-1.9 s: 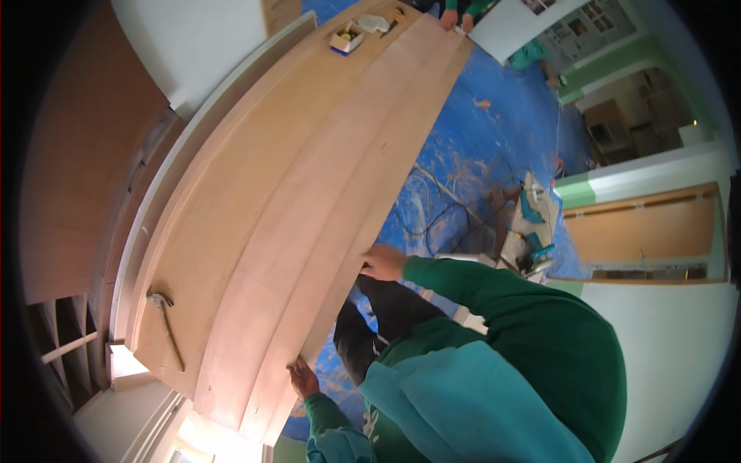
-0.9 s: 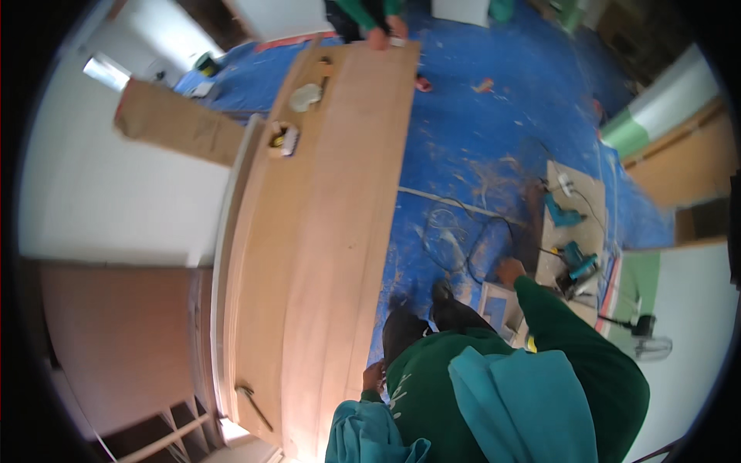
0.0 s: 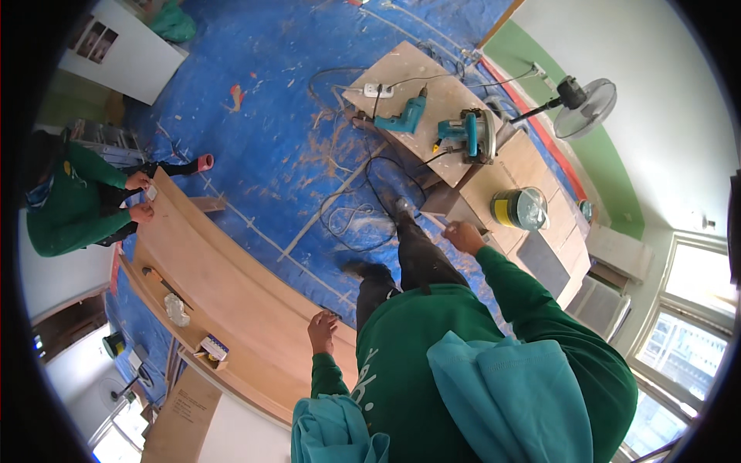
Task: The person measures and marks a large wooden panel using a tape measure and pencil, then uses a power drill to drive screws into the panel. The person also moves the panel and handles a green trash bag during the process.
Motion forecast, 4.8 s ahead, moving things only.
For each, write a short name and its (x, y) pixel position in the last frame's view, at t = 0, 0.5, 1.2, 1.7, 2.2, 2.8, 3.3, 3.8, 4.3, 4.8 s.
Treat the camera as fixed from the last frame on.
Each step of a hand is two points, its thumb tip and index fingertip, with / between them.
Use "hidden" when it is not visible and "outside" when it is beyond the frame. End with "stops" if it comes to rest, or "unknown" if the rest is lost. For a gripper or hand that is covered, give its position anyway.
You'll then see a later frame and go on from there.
teal corded power drill: (408, 116) (409, 115) (431, 101) (461, 232) (464, 378) (503, 367) (489, 400) outside outside outside
metal chuck key: hidden hidden hidden hidden (361, 411) hidden hidden hidden (474, 443) (486, 435)
left hand: (326, 314)/(328, 314) (431, 379)/(432, 377) (462, 337)/(462, 334) (420, 335)/(423, 329) (433, 370)/(427, 347) (469, 357)/(474, 350) (502, 418)/(493, 410) (608, 459)/outside (500, 425)/(477, 433) (491, 429)/(483, 430)
right hand: (442, 236)/(450, 234) (392, 143)/(393, 123) (419, 88)/(431, 88) (455, 200)/(442, 206) (448, 364)/(439, 366) (513, 344)/(493, 360) (500, 376)/(491, 370) outside outside outside

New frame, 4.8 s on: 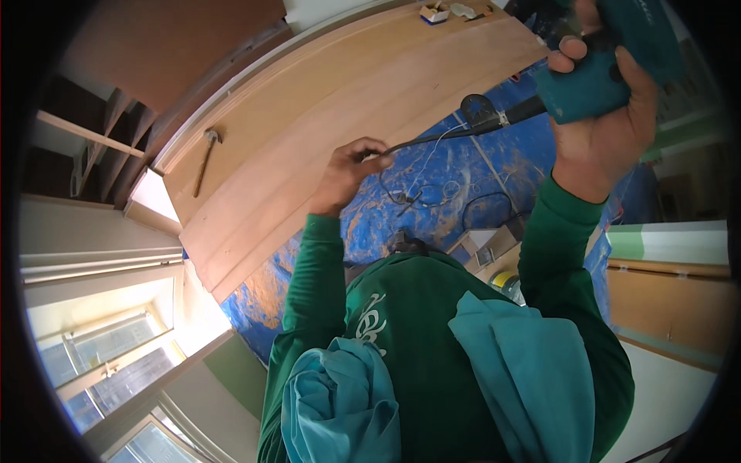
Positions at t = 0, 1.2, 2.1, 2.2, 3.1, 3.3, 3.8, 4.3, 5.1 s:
teal corded power drill: (625, 46) (546, 26) (474, 55) (468, 55) (406, 77) (367, 85) (315, 140) (392, 263) (309, 302)
metal chuck key: (368, 156) (388, 153) (413, 174) (415, 174) hidden hidden hidden hidden hidden
left hand: (390, 161)/(391, 150) (399, 149)/(403, 136) (409, 174)/(418, 156) (408, 176)/(420, 159) (386, 204)/(404, 203) (331, 215)/(349, 201) (275, 289)/(278, 267) (316, 345)/(325, 326) (274, 359)/(289, 357)
right hand: (635, 58)/(616, 4) (543, 77)/(522, 28) (485, 89)/(458, 66) (482, 88)/(455, 66) (431, 109)/(410, 91) (394, 118)/(377, 103) (321, 177)/(322, 148) (381, 305)/(385, 267) (311, 341)/(316, 306)

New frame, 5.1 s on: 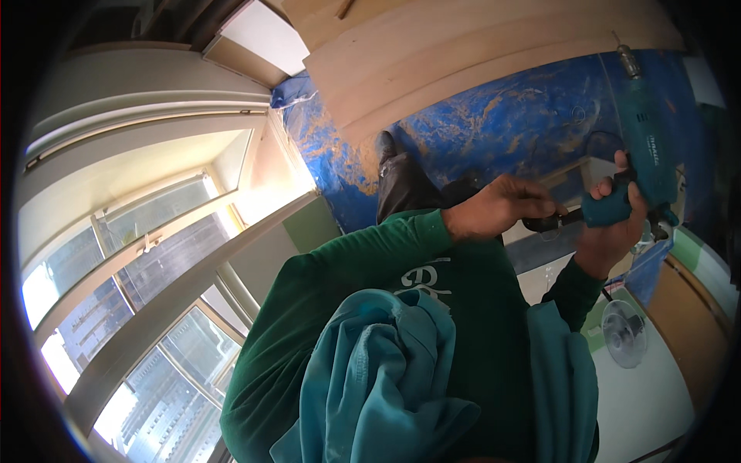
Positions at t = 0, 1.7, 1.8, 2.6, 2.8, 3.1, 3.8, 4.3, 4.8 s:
teal corded power drill: (644, 148) (488, 183) (488, 183) (487, 184) (488, 184) (482, 183) stops
long thin plywood panel: (475, 41) (472, 71) (472, 70) (474, 74) (474, 75) (473, 69) (474, 62) (477, 63) (481, 67)
left hand: (549, 208)/(562, 210) (349, 127)/(335, 97) (349, 127)/(335, 97) (347, 129)/(334, 98) (347, 129)/(334, 98) (347, 126)/(334, 96) (342, 115)/(336, 106) (352, 127)/(339, 96) (349, 128)/(338, 94)
right hand: (636, 190)/(632, 156) (485, 217)/(489, 201) (485, 217)/(489, 201) (484, 217)/(487, 201) (484, 216)/(487, 201) (481, 216)/(484, 201) (483, 222)/(484, 207) stops

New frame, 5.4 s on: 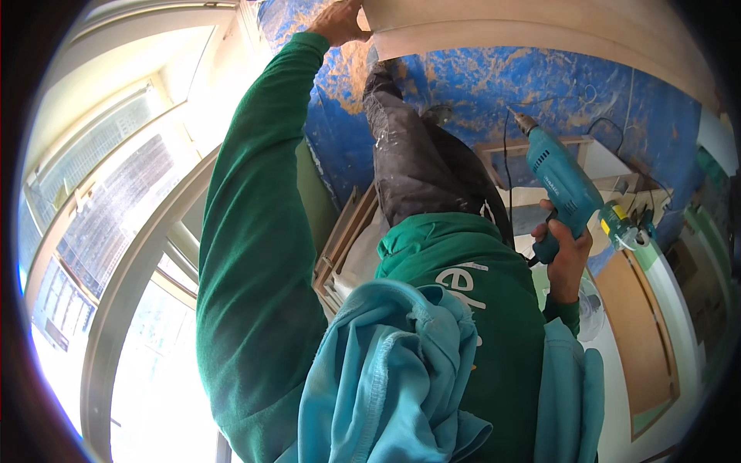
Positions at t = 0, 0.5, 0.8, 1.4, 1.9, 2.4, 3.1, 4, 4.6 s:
teal corded power drill: (563, 183) (561, 180) (559, 177) (556, 171) (556, 172) (547, 153) (477, 1) outside outside
long thin plywood panel: (533, 19) (528, 10) outside outside outside outside outside outside outside
left hand: (367, 36)/outside (367, 37)/outside (374, 18)/(366, 10) (387, 16)/(379, 25) (386, 22)/(379, 31) (385, 20)/(373, 28) (387, 16)/(382, 28) stops
right hand: (557, 224)/(553, 203) (558, 221)/(554, 199) (555, 219)/(553, 198) (554, 214)/(552, 193) (553, 215)/(551, 194) (548, 199)/(542, 180) (476, 28)/(478, 33) (460, 21)/(468, 29) (457, 21)/(466, 28)

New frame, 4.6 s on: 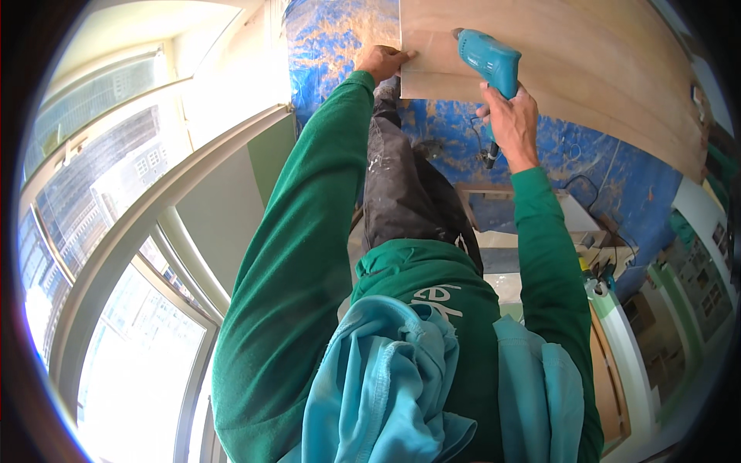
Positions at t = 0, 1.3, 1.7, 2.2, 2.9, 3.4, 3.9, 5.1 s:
teal corded power drill: (491, 60) (564, 97) (553, 94) (553, 96) (553, 86) (540, 80) (545, 69) (548, 81)
long thin plywood panel: (553, 52) (577, 57) (572, 56) stops
left hand: (415, 55)/(404, 60) (412, 57)/(406, 65) (412, 59)/(405, 67) (412, 60)/(404, 69) (413, 63)/(408, 70) (412, 72)/(406, 77) stops
right hand: (486, 85)/(490, 90) (562, 128)/(564, 131) (553, 123)/(555, 128) (551, 122)/(555, 130) (563, 112)/(573, 81) (543, 100)/(557, 76) (546, 85)/(556, 66) (548, 98)/(559, 80)

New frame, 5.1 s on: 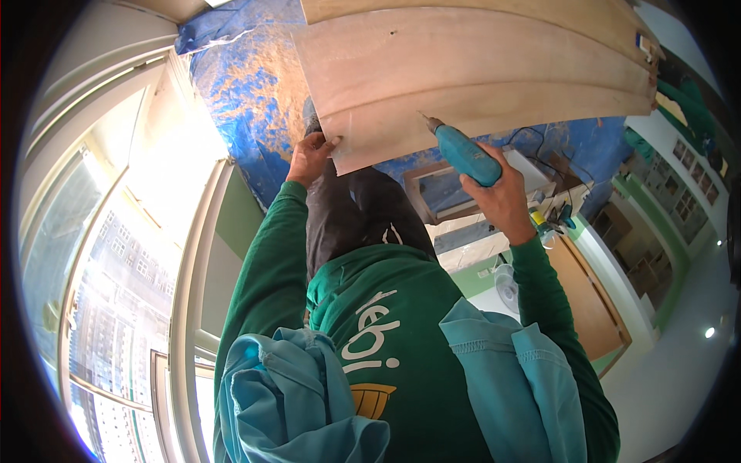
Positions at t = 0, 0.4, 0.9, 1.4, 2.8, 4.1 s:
teal corded power drill: (467, 155) (467, 153) (463, 153) (458, 151) (536, 258) (652, 268)
long thin plywood panel: (492, 67) (493, 66) (494, 67) (494, 69) (470, 39) outside
left hand: (337, 140)/(334, 138) (337, 140)/(334, 139) (336, 141)/(334, 138) (338, 141)/(334, 139) (289, 113)/(283, 115) (586, 85)/(581, 69)
right hand: (466, 178)/(478, 147) (465, 174)/(477, 144) (462, 175)/(474, 141) (461, 173)/(470, 138) (528, 270)/(541, 260) (647, 268)/(652, 278)

